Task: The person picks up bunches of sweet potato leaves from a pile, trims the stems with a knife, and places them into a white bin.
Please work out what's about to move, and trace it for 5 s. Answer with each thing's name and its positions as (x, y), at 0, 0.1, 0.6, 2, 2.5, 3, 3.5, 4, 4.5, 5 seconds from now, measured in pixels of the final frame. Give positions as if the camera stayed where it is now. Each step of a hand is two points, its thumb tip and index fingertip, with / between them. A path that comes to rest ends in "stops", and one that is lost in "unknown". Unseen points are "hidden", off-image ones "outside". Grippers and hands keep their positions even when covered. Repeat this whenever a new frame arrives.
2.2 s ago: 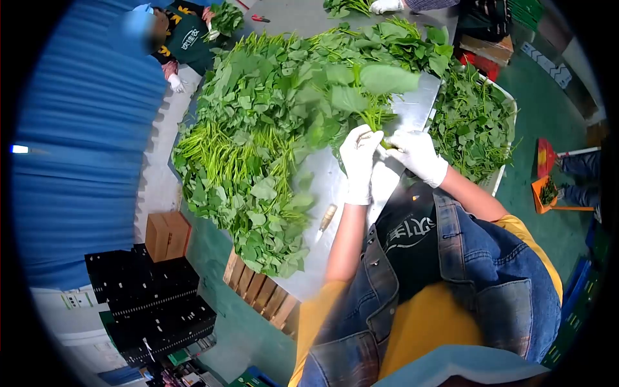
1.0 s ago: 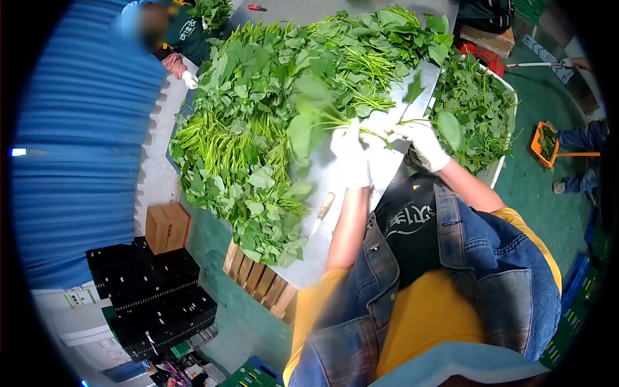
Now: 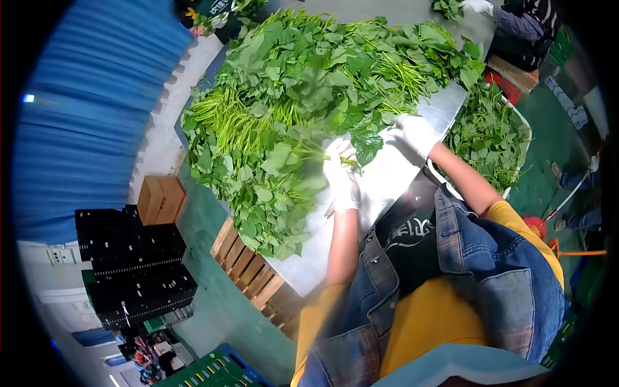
bunch of sweet potato leaves: (308, 155) (298, 159) (291, 169) (341, 108) (360, 100) (375, 93) (344, 95) (338, 106) (366, 102) (309, 134)
long-stemmed sweet potato sprig: hidden (381, 99) (386, 61) (369, 102) (375, 103) (393, 99) (360, 95) (391, 110) (386, 114) hidden
left hand: (347, 148)/(345, 142) (331, 153)/(331, 146) (340, 158)/(331, 151) (389, 123)/(386, 117) (392, 116)/(394, 118) (417, 123)/(408, 118) (374, 116)/(364, 110) (380, 127)/(369, 117) (396, 131)/(390, 125) (328, 139)/(330, 133)
right hand: (394, 135)/(398, 127) (404, 122)/(409, 118) (418, 96)/(412, 100) (404, 136)/(394, 128) (439, 119)/(435, 116) (441, 147)/(434, 143) (480, 174)/(480, 146) (404, 152)/(400, 153) (410, 148)/(406, 149) (417, 116)/(421, 108)

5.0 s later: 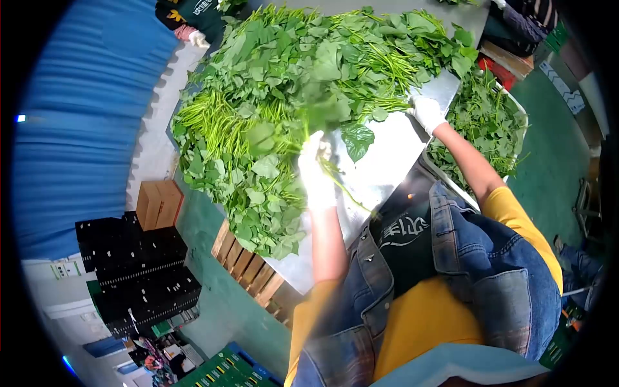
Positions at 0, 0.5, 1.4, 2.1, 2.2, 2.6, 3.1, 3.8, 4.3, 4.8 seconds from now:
bunch of sweet potato leaves: (295, 135) (276, 176) (321, 121) (345, 95) (364, 86) (363, 86) (336, 90) (340, 98) (274, 151) (272, 179)
broad-leaved sweet potato sprig: (372, 108) (352, 76) (348, 103) (426, 91) (405, 104) (405, 101) (438, 103) (355, 89) hidden hidden
left hand: (315, 139)/(317, 133) (298, 156)/(304, 146) (373, 128)/(365, 124) (396, 114)/(390, 109) (413, 117)/(408, 113) (404, 112)/(400, 111) (363, 92)/(360, 87) (372, 113)/(370, 104) (297, 141)/(296, 135) (294, 164)/(291, 159)
right hand: (408, 108)/(413, 100) (398, 103)/(398, 111) (390, 147)/(381, 140) (431, 122)/(425, 118) (421, 130)/(416, 123) (428, 120)/(418, 108) (442, 139)/(438, 142) (398, 129)/(393, 114) (448, 142)/(454, 133) (394, 86)/(396, 86)

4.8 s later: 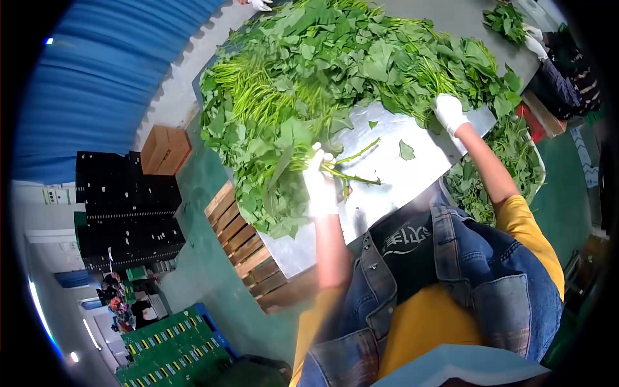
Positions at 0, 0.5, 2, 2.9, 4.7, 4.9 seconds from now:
bunch of sweet potato leaves: (295, 160) (287, 175) (293, 176) (308, 159) (355, 135) (362, 129)
leafy sweet potato sprig: (416, 92) (402, 102) (313, 143) (342, 121) (412, 103) (402, 104)
left hand: (321, 152)/(319, 146) (319, 153)/(319, 146) (332, 161)/(331, 147) (354, 154)/(350, 150) (395, 141)/(392, 132) (405, 146)/(403, 133)
right hand: (435, 105)/(437, 106) (434, 109)/(432, 114) (341, 175)/(328, 167) (362, 160)/(355, 144) (415, 143)/(410, 143) (415, 146)/(413, 150)

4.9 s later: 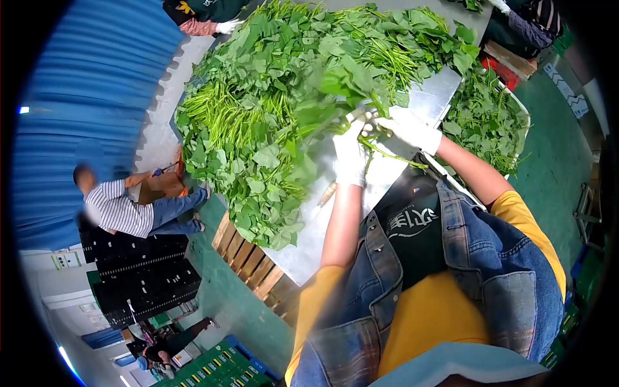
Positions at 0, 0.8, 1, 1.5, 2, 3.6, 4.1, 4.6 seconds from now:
bunch of sweet potato leaves: (324, 121) (331, 117) (341, 112) (363, 102) (363, 94) (285, 139) (274, 160) (288, 139)
leafy sweet potato sprig: (358, 87) (385, 81) (384, 78) (390, 80) hidden hidden hidden hidden
thin sweet potato sprig: hidden hidden hidden hidden hidden hidden (377, 40) (310, 95)
left hand: (369, 124)/(364, 114) (373, 119)/(373, 114) (385, 118)/(382, 112) (405, 109)/(402, 105) (394, 109)/(392, 108) (310, 144)/(311, 138) (298, 154)/(303, 149) (327, 132)/(322, 124)
right hand: (380, 123)/(381, 128) (396, 119)/(391, 124) (399, 120)/(398, 122) (409, 114)/(407, 115) (436, 132)/(428, 122) (395, 82)/(398, 79) (404, 51)/(407, 52) (371, 128)/(369, 127)

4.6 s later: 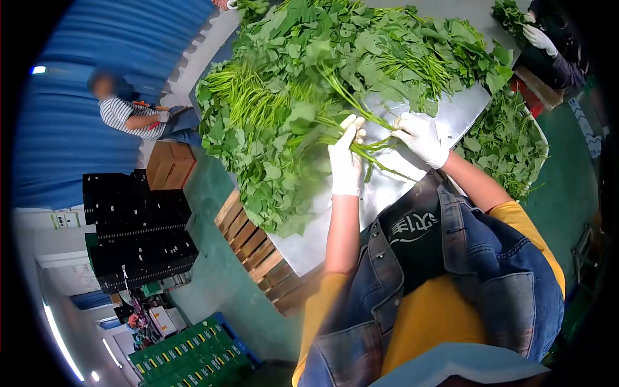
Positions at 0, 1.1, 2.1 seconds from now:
bunch of sweet potato leaves: (314, 131) (322, 118) (306, 135)
thin sweet potato sprig: (343, 89) (330, 109) hidden
left hand: (355, 129)/(351, 120) (354, 117)/(353, 114) (343, 132)/(341, 126)
right hand: (400, 133)/(398, 132) (457, 143)/(459, 150) (495, 129)/(494, 120)

